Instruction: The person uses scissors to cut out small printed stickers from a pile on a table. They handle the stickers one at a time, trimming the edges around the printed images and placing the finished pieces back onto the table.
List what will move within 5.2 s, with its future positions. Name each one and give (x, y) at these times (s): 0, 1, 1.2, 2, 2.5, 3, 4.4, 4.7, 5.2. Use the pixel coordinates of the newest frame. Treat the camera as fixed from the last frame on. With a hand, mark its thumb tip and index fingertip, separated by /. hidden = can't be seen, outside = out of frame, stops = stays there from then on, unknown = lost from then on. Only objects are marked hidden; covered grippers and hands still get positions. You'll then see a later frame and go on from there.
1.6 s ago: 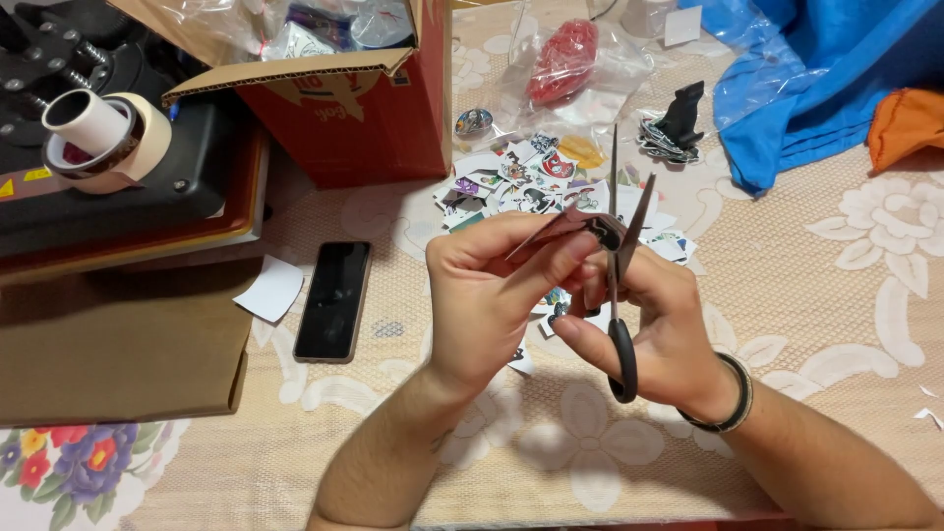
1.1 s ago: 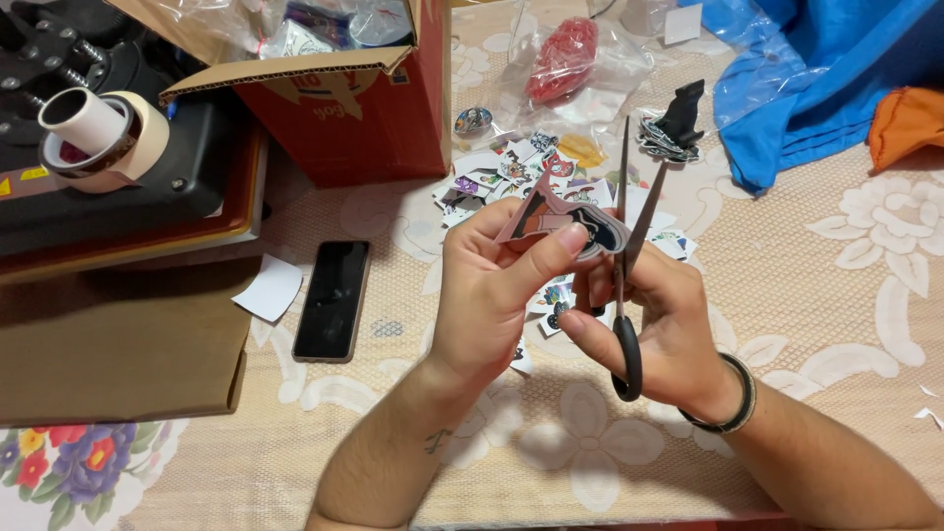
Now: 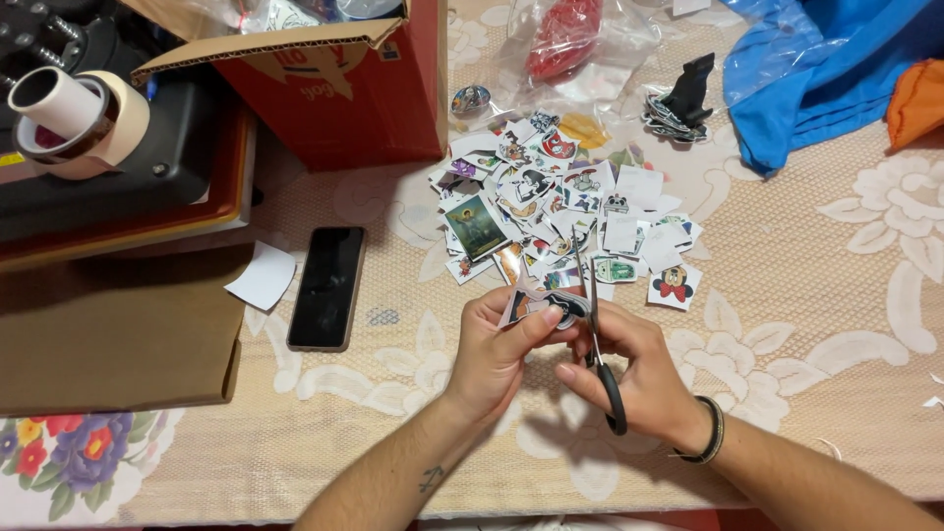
left hand: (560, 313)/(560, 307) (559, 315)/(560, 312) (557, 315)/(554, 315) (551, 316)/(549, 311) (551, 321)/(549, 316) (551, 316)/(527, 322) (564, 311)/(567, 303) stops
right hand: (557, 366)/(560, 337) (556, 371)/(567, 357) (555, 371)/(574, 363) (557, 374)/(584, 377) (560, 376)/(580, 376) (563, 374)/(577, 378) (574, 368)/(584, 374) stops

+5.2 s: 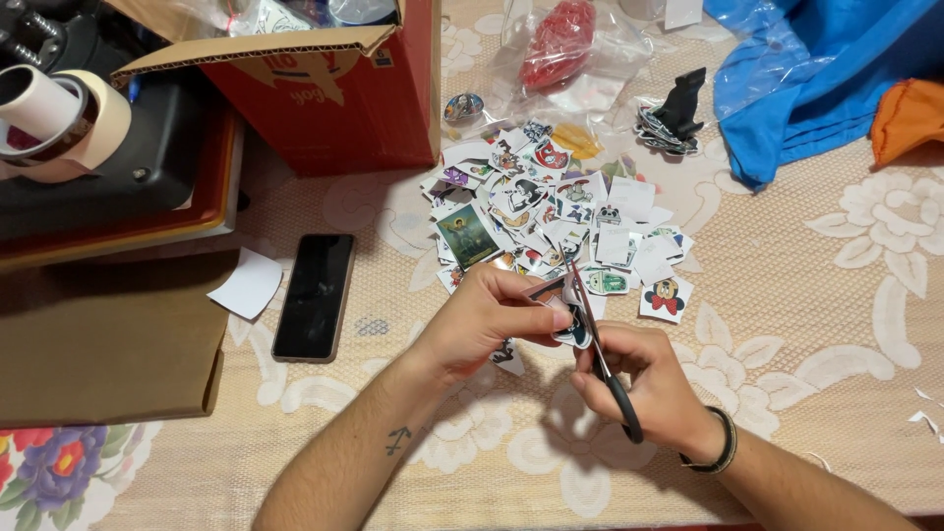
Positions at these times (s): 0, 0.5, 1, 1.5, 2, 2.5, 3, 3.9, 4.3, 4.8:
black-handled scissors: (594, 342) (596, 339) (606, 332) (609, 330) (604, 339) (601, 348) (599, 349) (602, 347) (597, 348) (592, 351)
black sneaker sticker: (562, 310) (566, 308) (581, 305) (588, 309) (569, 303) (574, 314) (577, 318) (578, 321) (569, 326) (561, 327)
left hand: (568, 322)/(569, 314) (571, 319)/(572, 314) (580, 317)/(579, 313) (585, 313)/(584, 312) (566, 305)/(556, 284) (575, 305)/(571, 299) (576, 310)/(573, 302) (577, 311)/(574, 306) (574, 316)/(572, 309) (572, 317)/(568, 312)
right hand: (573, 375)/(585, 382) (571, 371)/(584, 376) (579, 362)/(589, 368) (582, 362)/(593, 361) (579, 368)/(587, 365) (570, 369)/(586, 368) (569, 369)/(583, 371) (569, 370)/(586, 371) (569, 374)/(586, 377) (570, 381)/(585, 387)

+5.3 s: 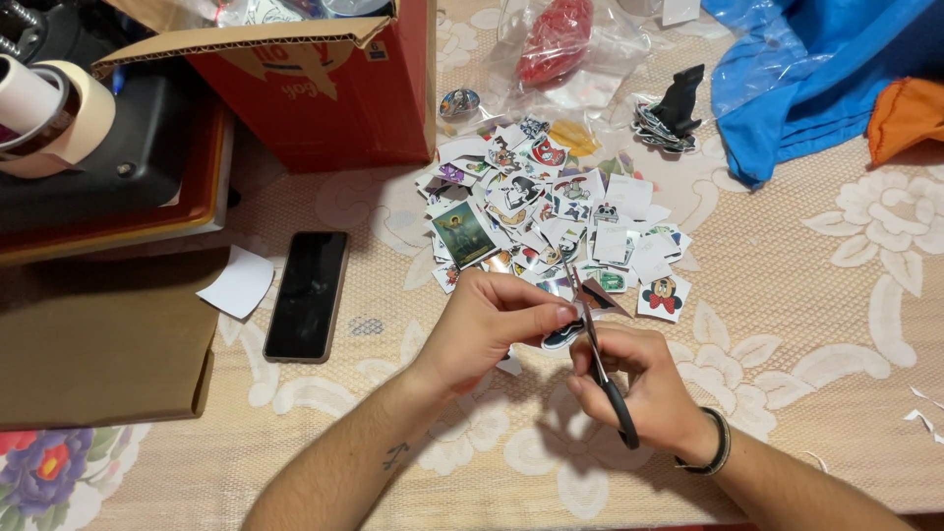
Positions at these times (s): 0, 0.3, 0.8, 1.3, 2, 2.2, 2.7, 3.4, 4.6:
black-handled scissors: (593, 348) (596, 344) (593, 350) (594, 351) (600, 347) (602, 345) (607, 340) (603, 337) (607, 332)
black sneaker sticker: (563, 327) (567, 328) (561, 331) (563, 334) (575, 335) (580, 335) (591, 333) (587, 330) (598, 327)

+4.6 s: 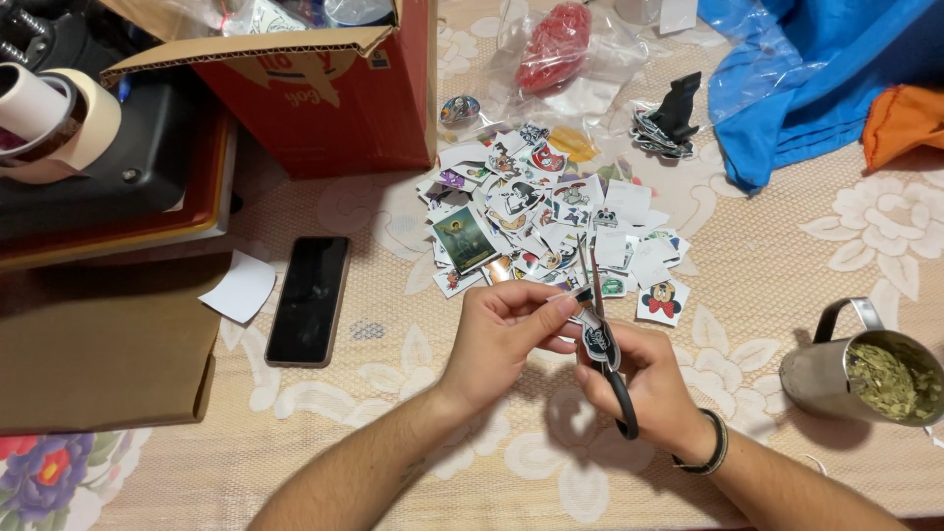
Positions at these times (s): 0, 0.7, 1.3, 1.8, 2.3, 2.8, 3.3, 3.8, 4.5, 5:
black sneaker sticker: (596, 332) (601, 329) (606, 331) (610, 330) (597, 331) (596, 335) (605, 339) (599, 341) (560, 338) (552, 306)

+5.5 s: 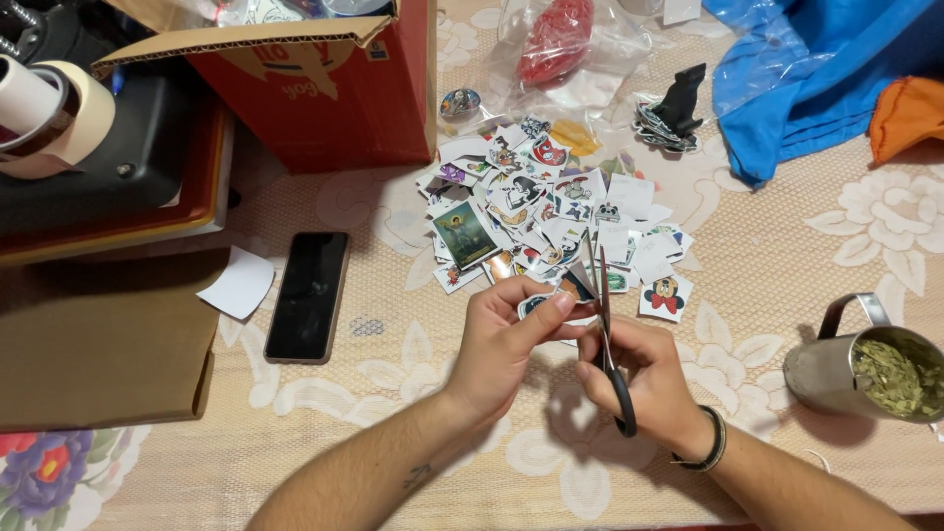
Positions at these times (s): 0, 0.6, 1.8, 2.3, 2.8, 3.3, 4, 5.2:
black sneaker sticker: (549, 307) (553, 309) (544, 298) (543, 296) (542, 296) (556, 307) (557, 309) (547, 284)

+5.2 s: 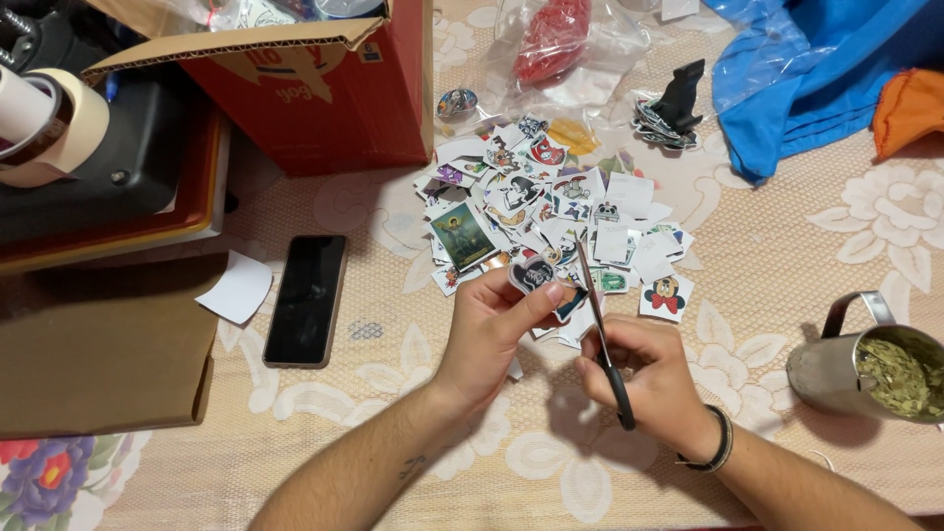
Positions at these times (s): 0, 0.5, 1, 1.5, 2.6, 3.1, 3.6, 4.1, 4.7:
black-handled scissors: (600, 330) (600, 332) (612, 296) (504, 365) (474, 324) (477, 332) (482, 323) stops
black sneaker sticker: (543, 283) (539, 278) (544, 282) (478, 325) (438, 300) (442, 306) (448, 295) stops
steel mate cup with yerba: (867, 372) (867, 372) (867, 372) (867, 372) (867, 372) (867, 372) (867, 372) (889, 356) (849, 171)
left hand: (564, 289)/(562, 293) (556, 284)/(557, 288) (567, 286)/(556, 270) (498, 336)/(495, 331) (452, 303)/(453, 298) (456, 309)/(457, 305) (461, 301)/(462, 297) stops
right hand: (577, 360)/(590, 369) (576, 363)/(589, 374) (577, 324)/(585, 305) (545, 411)/(526, 380) (575, 327)/(568, 318) unknown

